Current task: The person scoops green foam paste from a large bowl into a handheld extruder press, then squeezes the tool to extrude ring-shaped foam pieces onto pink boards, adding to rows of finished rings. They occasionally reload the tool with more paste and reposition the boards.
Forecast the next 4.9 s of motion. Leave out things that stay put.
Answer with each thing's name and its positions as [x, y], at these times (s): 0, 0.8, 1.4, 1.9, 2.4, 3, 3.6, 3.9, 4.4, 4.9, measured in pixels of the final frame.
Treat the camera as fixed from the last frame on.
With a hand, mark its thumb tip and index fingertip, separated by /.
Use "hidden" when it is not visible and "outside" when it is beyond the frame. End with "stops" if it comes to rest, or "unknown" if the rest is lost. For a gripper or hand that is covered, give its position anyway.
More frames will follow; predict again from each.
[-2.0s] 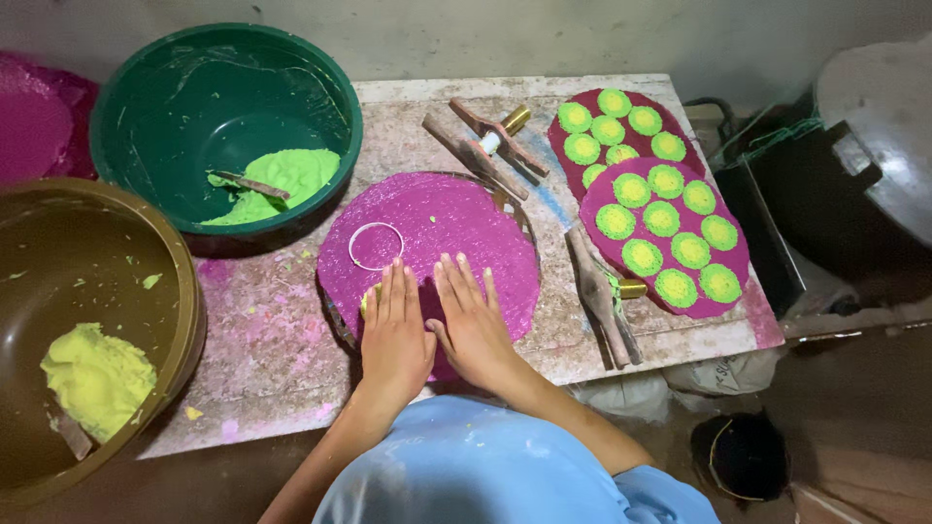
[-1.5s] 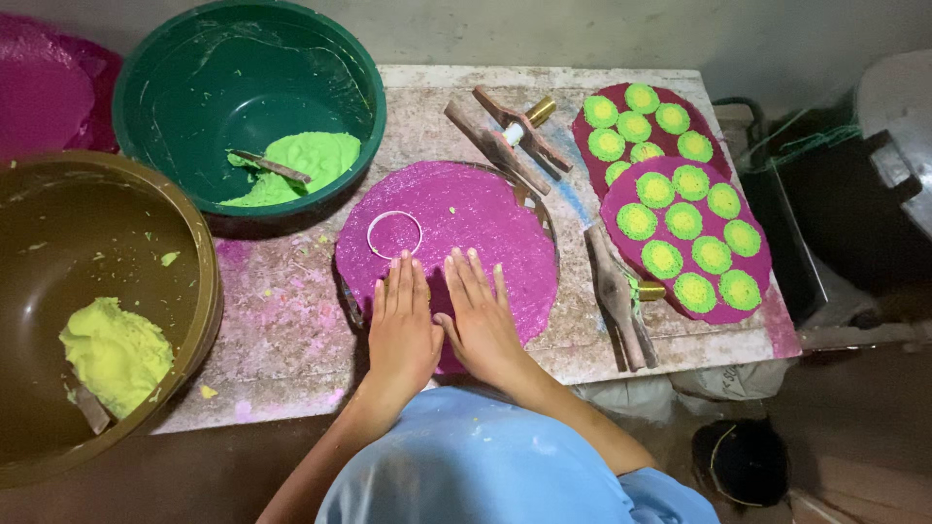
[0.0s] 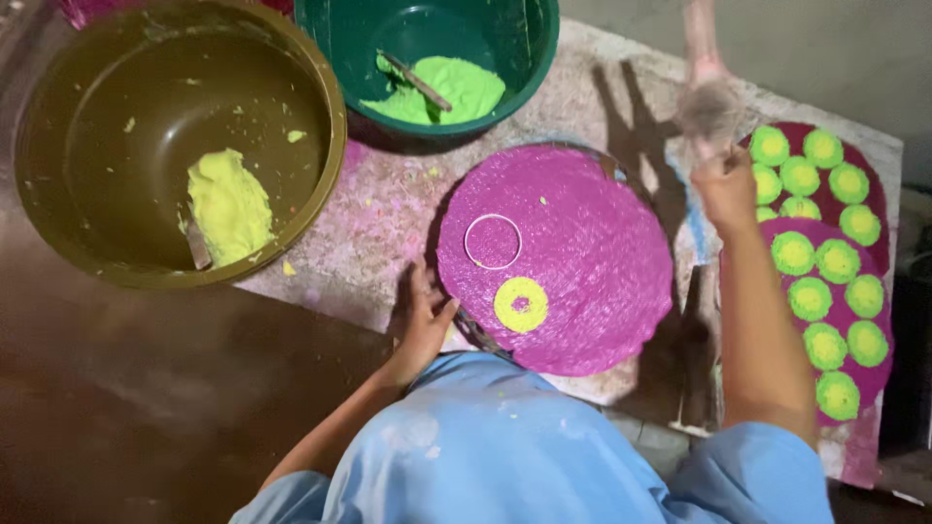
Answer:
wooden press handle with brass barrel: [705, 124] [671, 231] [538, 256] [521, 275] [482, 255] [467, 235] [519, 205] [593, 205] [692, 265] [652, 254]
wooden press handle with white plunger: [709, 105] [714, 262] [597, 256] [557, 238] [513, 239] [502, 224] [567, 209] [646, 229] [754, 279] [702, 278]
thin white ring: [492, 242] [489, 256] [485, 263] [485, 263] [485, 263] [485, 263] [485, 263] [493, 264] [519, 195] [501, 252]
left hand: [459, 291]/[420, 247] [471, 270]/[492, 248] [447, 210]/[477, 171] [441, 195]/[456, 157] [407, 177]/[425, 174] [399, 149]/[419, 150] [488, 200]/[490, 168] [494, 303]/[493, 213] [476, 202]/[462, 136] [491, 282]/[495, 277]
right hand: [687, 160]/[716, 145] [651, 331]/[660, 284] [614, 329]/[570, 328] [619, 277]/[600, 311] [559, 266]/[572, 332] [540, 258]/[550, 298] [602, 249]/[586, 257] [664, 287]/[615, 272] [747, 344]/[693, 321] [700, 334]/[652, 304]

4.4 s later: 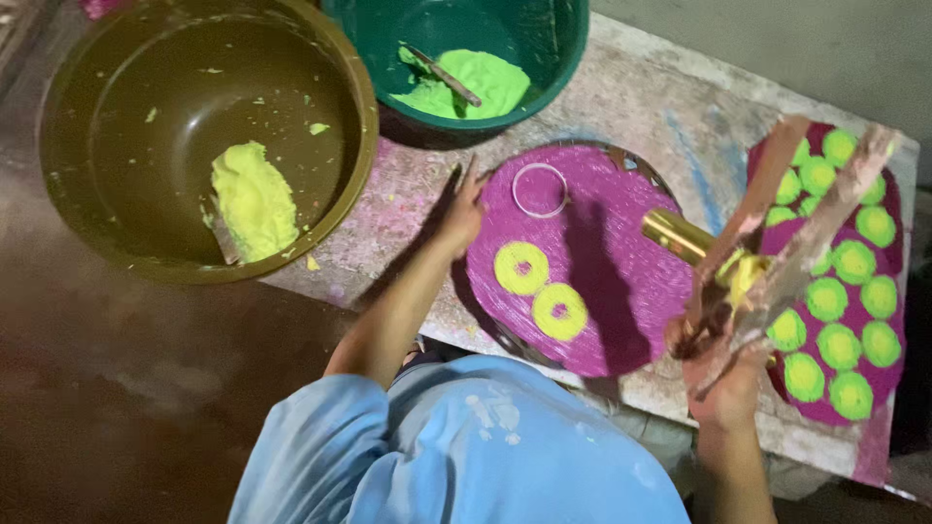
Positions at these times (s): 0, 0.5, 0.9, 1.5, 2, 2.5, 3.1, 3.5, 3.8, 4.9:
wooden press handle with brass barrel: [718, 265] [677, 253] [585, 261] [513, 260] [526, 235] [535, 230] [534, 223] [632, 244] [669, 266] [349, 359]
wooden press handle with white plunger: [782, 279] [729, 280] [633, 264] [552, 244] [559, 226] [570, 230] [564, 228] [659, 264] [703, 279] [400, 370]
thin white ring: [539, 191] [521, 248] [526, 262] [526, 262] [526, 262] [526, 262] [526, 262] [525, 258] [552, 208] [565, 199]
left hand: [496, 197]/[483, 130] [509, 278]/[514, 273] [498, 214]/[529, 178] [433, 147]/[463, 171] [449, 127]/[474, 153] [467, 144]/[486, 162] [516, 259]/[504, 198] [517, 289]/[518, 203] [550, 243]/[559, 143] [355, 383]/[392, 348]
right hand: [772, 343]/[714, 320] [725, 334]/[674, 302] [652, 317]/[608, 308] [580, 267]/[585, 309] [583, 250]/[589, 260] [595, 256]/[611, 272] [587, 257]/[592, 248] [661, 310]/[634, 281] [683, 334]/[655, 302] [438, 343]/[452, 333]

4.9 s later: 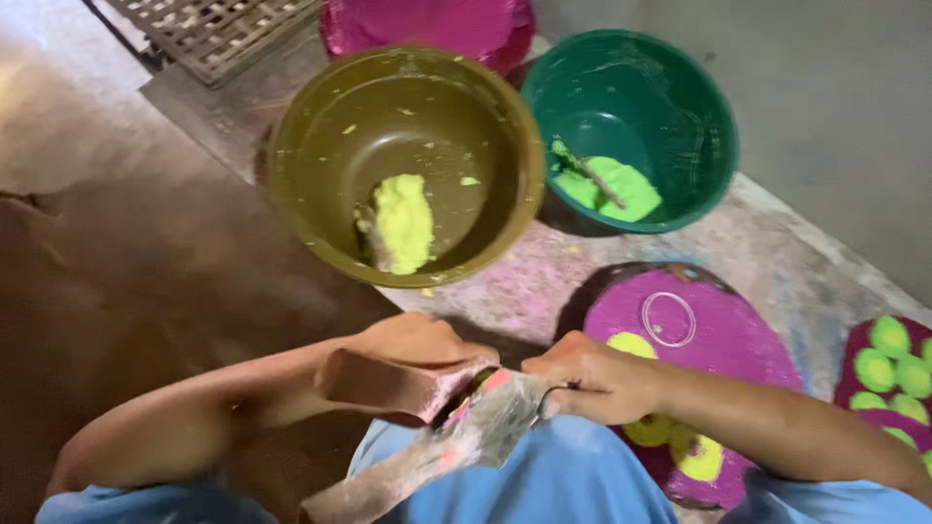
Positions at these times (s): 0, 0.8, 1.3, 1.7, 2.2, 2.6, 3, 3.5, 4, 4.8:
wooden press handle with brass barrel: [444, 393] [339, 200] [327, 214] [339, 222] [367, 234] [361, 210] [373, 213] [335, 165] [298, 132] [562, 338]
wooden press handle with white plunger: [488, 422] [392, 141] [334, 140] [338, 149] [421, 159] [400, 153] [425, 152] [344, 82] [304, 62] [783, 404]
flat wooden spatula: [373, 240] [373, 240] [396, 243] [411, 246] [415, 185] [379, 178] [364, 183] [370, 186] [363, 201] [379, 240]
left hand: [442, 419]/[481, 397] [363, 226]/[385, 205] [373, 201]/[366, 175] [377, 205]/[367, 180] [408, 235]/[380, 155] [384, 215]/[389, 170] [395, 220]/[398, 163] [371, 146]/[345, 110] [303, 107]/[289, 73] [573, 385]/[594, 354]
right hand: [543, 411]/[545, 404] [459, 187]/[458, 134] [437, 237]/[441, 235] [467, 288]/[452, 272] [491, 221]/[481, 217] [471, 238]/[454, 217] [414, 227]/[408, 211] [422, 233]/[407, 197] [416, 238]/[402, 212] [773, 417]/[810, 320]

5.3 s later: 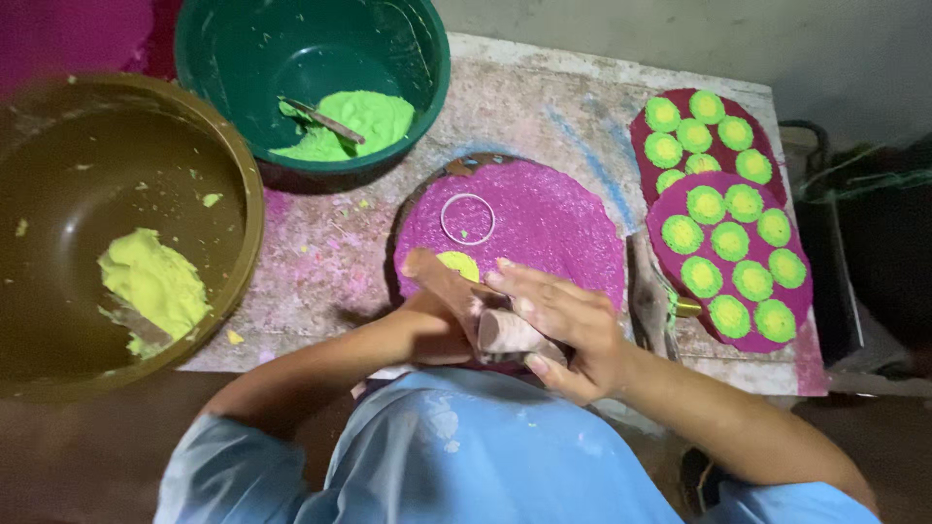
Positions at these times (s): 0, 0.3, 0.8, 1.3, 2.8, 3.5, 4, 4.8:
wooden press handle with brass barrel: [466, 303] [444, 278] [551, 245] [557, 246] [452, 239] [454, 235] [525, 197] [580, 240]
wooden press handle with white plunger: [510, 332] [502, 281] [605, 272] [612, 265] [485, 233] [488, 232] [571, 205] [625, 255]
thin white ring: [467, 218] [467, 218] [467, 218] [443, 249] [440, 267] [440, 267] [436, 262] [440, 237]
round woven tray: [505, 259] [505, 259] [495, 263] [479, 245] stops
left hand: [489, 347]/[506, 327] [460, 306]/[482, 276] [407, 220]/[414, 201] [422, 298]/[439, 267] [372, 167]/[393, 164] [371, 164]/[396, 164] [439, 309]/[446, 226] [433, 277]/[441, 263]
right hand: [530, 354]/[515, 294] [508, 333]/[493, 256] [540, 353]/[555, 324] [574, 351]/[582, 338] [516, 257]/[537, 301] [519, 256]/[530, 277] [589, 249]/[550, 251] [636, 301]/[575, 292]

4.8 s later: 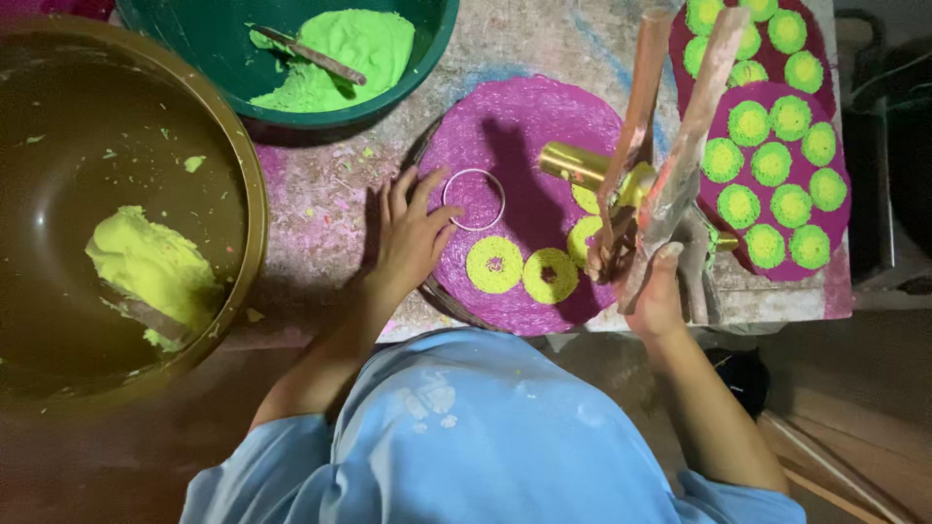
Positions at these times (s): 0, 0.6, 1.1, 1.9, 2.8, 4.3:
wooden press handle with brass barrel: [617, 182] [519, 223] [564, 176] [623, 193] [499, 217] [514, 166]
wooden press handle with white plunger: [670, 196] [567, 205] [614, 169] [676, 200] [529, 192] [550, 165]
thin white ring: [473, 199] [452, 154] stops
round pink mat: [532, 204] [539, 209] [503, 163] [527, 149] [533, 189] [533, 189]
round woven tray: [521, 213] [521, 213] [500, 176] [526, 165] [527, 205] [527, 205]
left hand: [452, 227]/[458, 211] [466, 153]/[436, 103] [399, 163]/[376, 132] [455, 224]/[439, 189] [369, 107]/[413, 125] [472, 180]/[473, 141]
right hand: [683, 250]/[610, 237] [607, 249]/[575, 274] [642, 222]/[588, 240] [699, 249]/[632, 248] [572, 208]/[591, 260] [578, 202]/[558, 195]

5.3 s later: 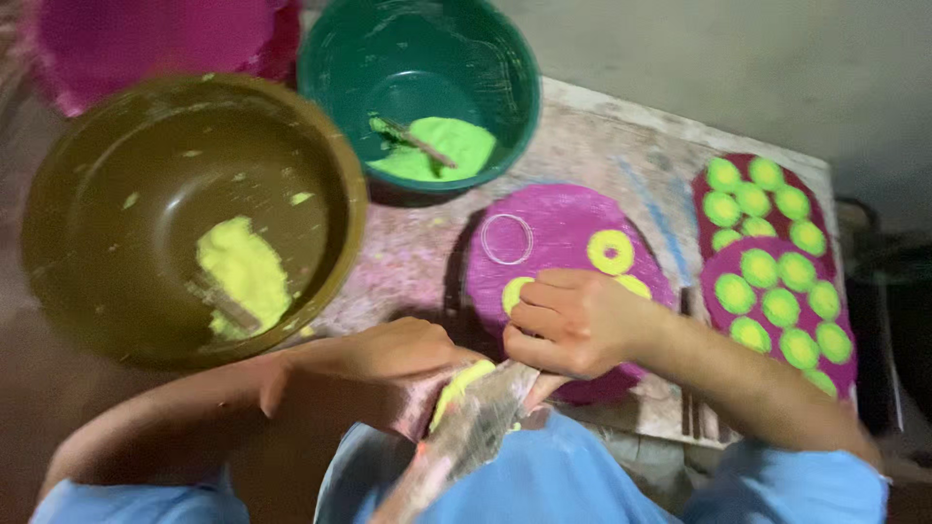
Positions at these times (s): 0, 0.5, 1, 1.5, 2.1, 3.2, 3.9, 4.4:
wooden press handle with brass barrel: [437, 396] [164, 340] [140, 300] [120, 317] [139, 268] [121, 263] [149, 244] [187, 278]
wooden press handle with white plunger: [478, 419] [380, 389] [168, 198] [147, 203] [117, 165] [96, 175] [129, 156] [214, 202]
flat wooden spatula: [229, 307] [229, 307] [229, 307] [198, 211] [122, 169] [90, 215] [164, 249] [111, 268]
left hand: [454, 420]/[479, 392] [222, 348]/[249, 326] [188, 309]/[190, 295] [168, 333]/[165, 308] [189, 271]/[200, 246] [174, 244]/[109, 201] [175, 218]/[56, 179] [204, 270]/[194, 225]
right hand: [526, 410]/[524, 341] [419, 362]/[418, 325] [280, 275]/[300, 263] [333, 197]/[316, 200] [271, 195]/[240, 165] [278, 229]/[234, 205] [281, 259]/[264, 248] [250, 269]/[238, 254]

